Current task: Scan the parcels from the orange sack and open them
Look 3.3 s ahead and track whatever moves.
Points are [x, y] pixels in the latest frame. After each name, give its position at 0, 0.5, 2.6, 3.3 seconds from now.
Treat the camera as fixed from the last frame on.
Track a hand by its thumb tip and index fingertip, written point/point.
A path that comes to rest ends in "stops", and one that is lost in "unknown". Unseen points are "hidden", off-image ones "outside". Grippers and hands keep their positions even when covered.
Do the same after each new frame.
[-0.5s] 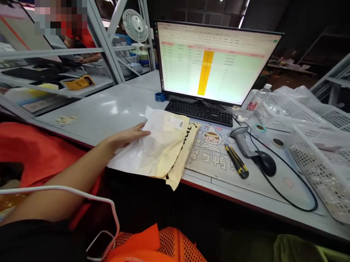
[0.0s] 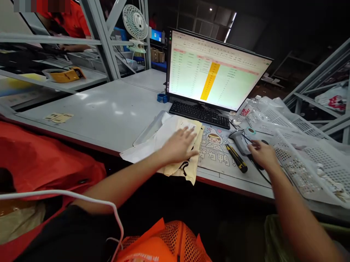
white garment in frosted yellow bag: [161, 142] [167, 144] [119, 123] [119, 123]
pink garment in frosted yellow bag: [185, 167] hidden [175, 163] [140, 143]
grey barcode scanner: [240, 141] [238, 133] [238, 142] [232, 139]
left hand: [196, 155]/[194, 136] [202, 167]/[198, 152] [198, 132]/[196, 133] [138, 96]/[131, 102]
right hand: [250, 147]/[252, 144] [232, 139]/[235, 140] [242, 154]/[243, 152] [232, 144]/[236, 140]

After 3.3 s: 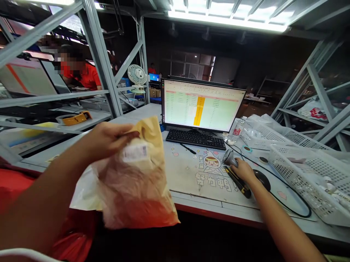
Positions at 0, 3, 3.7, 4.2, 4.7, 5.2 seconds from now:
grey barcode scanner: [231, 159] [240, 163] [232, 160] [231, 160] [199, 166] [228, 156]
yellow beauty mailer with tape: hidden hidden [166, 170] [169, 181] [175, 182] [170, 183]
right hand: [232, 164]/[235, 160] [270, 175]/[268, 173] [231, 166]/[235, 159] [233, 162]/[237, 161] [213, 173]/[218, 171] [229, 161]/[232, 158]

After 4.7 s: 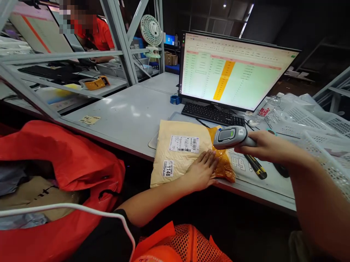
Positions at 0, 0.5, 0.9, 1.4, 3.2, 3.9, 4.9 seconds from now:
grey barcode scanner: [233, 138] [251, 137] [257, 145] stops
yellow beauty mailer with tape: [189, 153] [184, 153] [181, 153] [183, 153] [191, 156] [195, 160] [189, 163]
black and yellow utility knife: [255, 166] [255, 166] [255, 166] [255, 166] hidden [219, 131] [241, 155]
left hand: [219, 182]/[217, 159] [187, 186]/[201, 157] [188, 176]/[199, 155] [179, 171]/[198, 155] [202, 127]/[195, 128] [173, 123]/[173, 122] [177, 123]/[176, 118]
right hand: [234, 149]/[238, 149] [248, 141]/[251, 139] [233, 127]/[235, 123] [221, 125]/[227, 117] unknown

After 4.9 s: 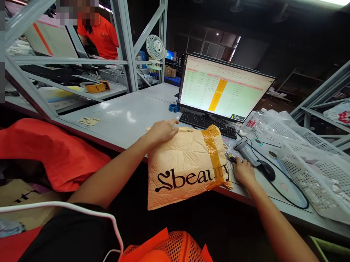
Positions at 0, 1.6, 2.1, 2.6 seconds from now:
yellow beauty mailer with tape: [187, 166] [188, 157] [180, 167] [176, 160]
black and yellow utility knife: [233, 159] [242, 172] stops
left hand: [178, 128]/[177, 124] [185, 123]/[182, 125] unknown
right hand: [235, 163]/[237, 158] [188, 141]/[190, 146] [164, 154]/[166, 154] [173, 153]/[169, 148]

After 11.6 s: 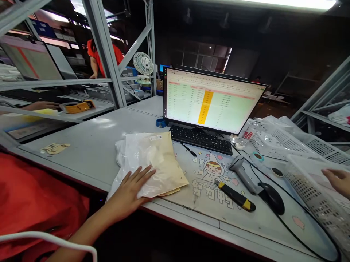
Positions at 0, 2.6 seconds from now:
grey barcode scanner: [244, 175] [250, 164]
stack of frosted yellow garment bags: [149, 164] [183, 201]
left hand: [146, 194]/[155, 172] [166, 250]/[190, 226]
right hand: [318, 164]/[318, 168] [252, 181]/[263, 179]

